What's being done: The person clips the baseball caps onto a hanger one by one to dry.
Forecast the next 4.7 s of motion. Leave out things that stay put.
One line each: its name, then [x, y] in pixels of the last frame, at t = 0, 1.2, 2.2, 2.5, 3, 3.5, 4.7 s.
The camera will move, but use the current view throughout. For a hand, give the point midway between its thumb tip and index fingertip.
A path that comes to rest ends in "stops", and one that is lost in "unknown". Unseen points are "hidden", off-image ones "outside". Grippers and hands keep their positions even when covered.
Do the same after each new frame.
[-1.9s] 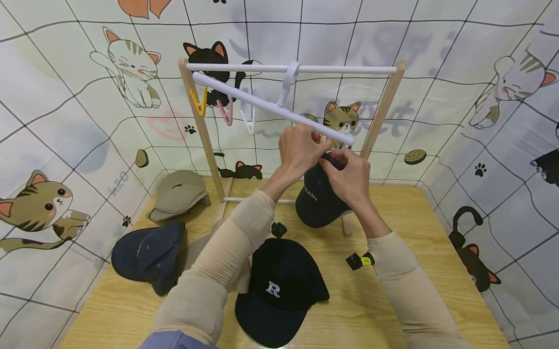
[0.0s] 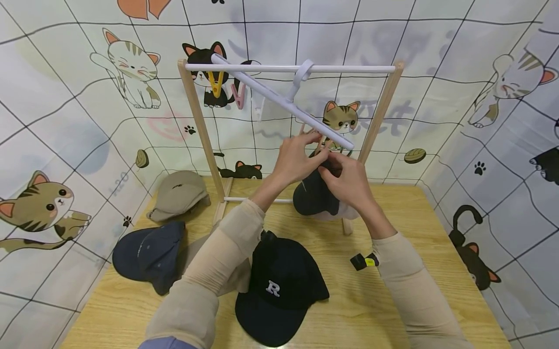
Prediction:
left hand: [331, 143] [310, 166] [296, 232] [293, 239] [289, 243] [291, 244] [293, 248]
right hand: [325, 161] [329, 166] [322, 168] [315, 163] [308, 151] [308, 143] [304, 133]

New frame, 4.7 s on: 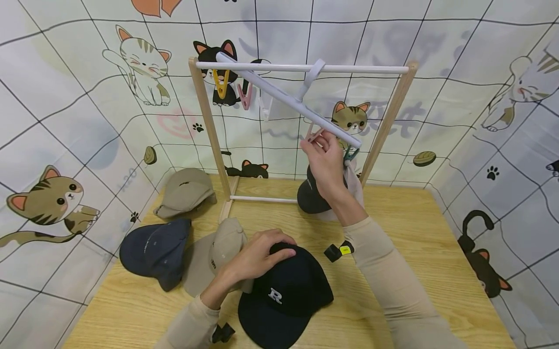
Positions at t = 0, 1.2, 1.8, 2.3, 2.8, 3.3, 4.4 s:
black cap with R logo: [285, 293] [282, 292] [281, 293] [282, 294] [288, 288] [297, 264] [302, 211]
left hand: [299, 249] [299, 251] [298, 252] [301, 254] [302, 249] [307, 235] [305, 184]

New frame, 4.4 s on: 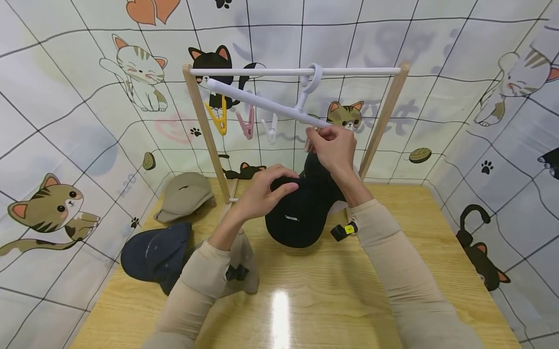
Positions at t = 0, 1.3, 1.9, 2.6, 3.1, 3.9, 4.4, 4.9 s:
black cap with R logo: [299, 210] [302, 199] [304, 196] [304, 195] [304, 193] stops
left hand: [301, 184] [303, 165] [301, 160] [301, 158] [301, 157] [302, 153] [304, 151] [303, 147]

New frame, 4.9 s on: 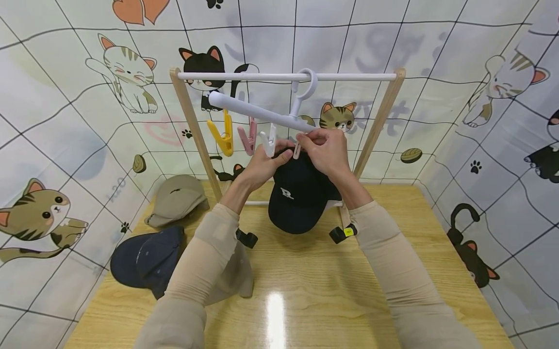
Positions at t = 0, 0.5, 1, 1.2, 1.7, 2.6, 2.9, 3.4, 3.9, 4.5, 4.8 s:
left hand: [297, 149] [298, 149] [297, 148] [297, 147] [295, 147] [280, 166] [266, 175] [248, 200] [243, 219] [240, 226] [240, 232]
right hand: [303, 137] [303, 138] [303, 138] [303, 138] [302, 137] [310, 137] [312, 139] [313, 146] [310, 149] [293, 152] [286, 151]

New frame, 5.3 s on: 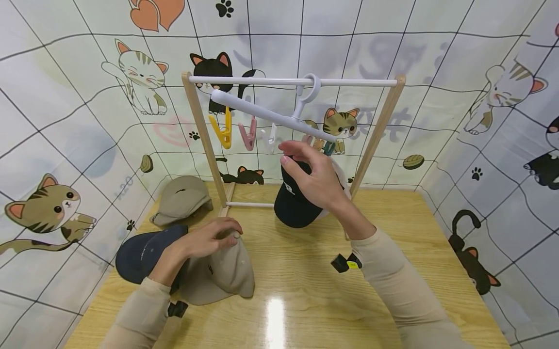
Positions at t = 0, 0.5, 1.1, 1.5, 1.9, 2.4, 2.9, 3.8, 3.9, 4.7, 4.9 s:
beige cap with lettering: [218, 267] [218, 267] [218, 267] [219, 267] [221, 268] [227, 269] [228, 270] [233, 272] [238, 269] [262, 249] [264, 249]
left hand: [243, 236] [242, 237] [241, 238] [241, 237] [243, 236] [248, 235] [246, 237] [243, 239] [244, 237] [258, 226] [259, 223]
right hand: [286, 153] [283, 151] [279, 141] [272, 139] [270, 137] [270, 133] [271, 133] [269, 134] stops

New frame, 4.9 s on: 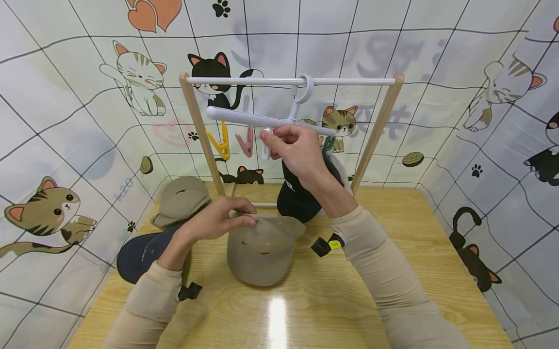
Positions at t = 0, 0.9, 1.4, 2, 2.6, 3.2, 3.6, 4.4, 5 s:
beige cap with lettering: [262, 249] [263, 237] [269, 223] [271, 214] [275, 210] [279, 204] stops
left hand: [259, 223] [260, 211] [263, 199] [264, 187] [266, 179] [267, 171] [267, 169] stops

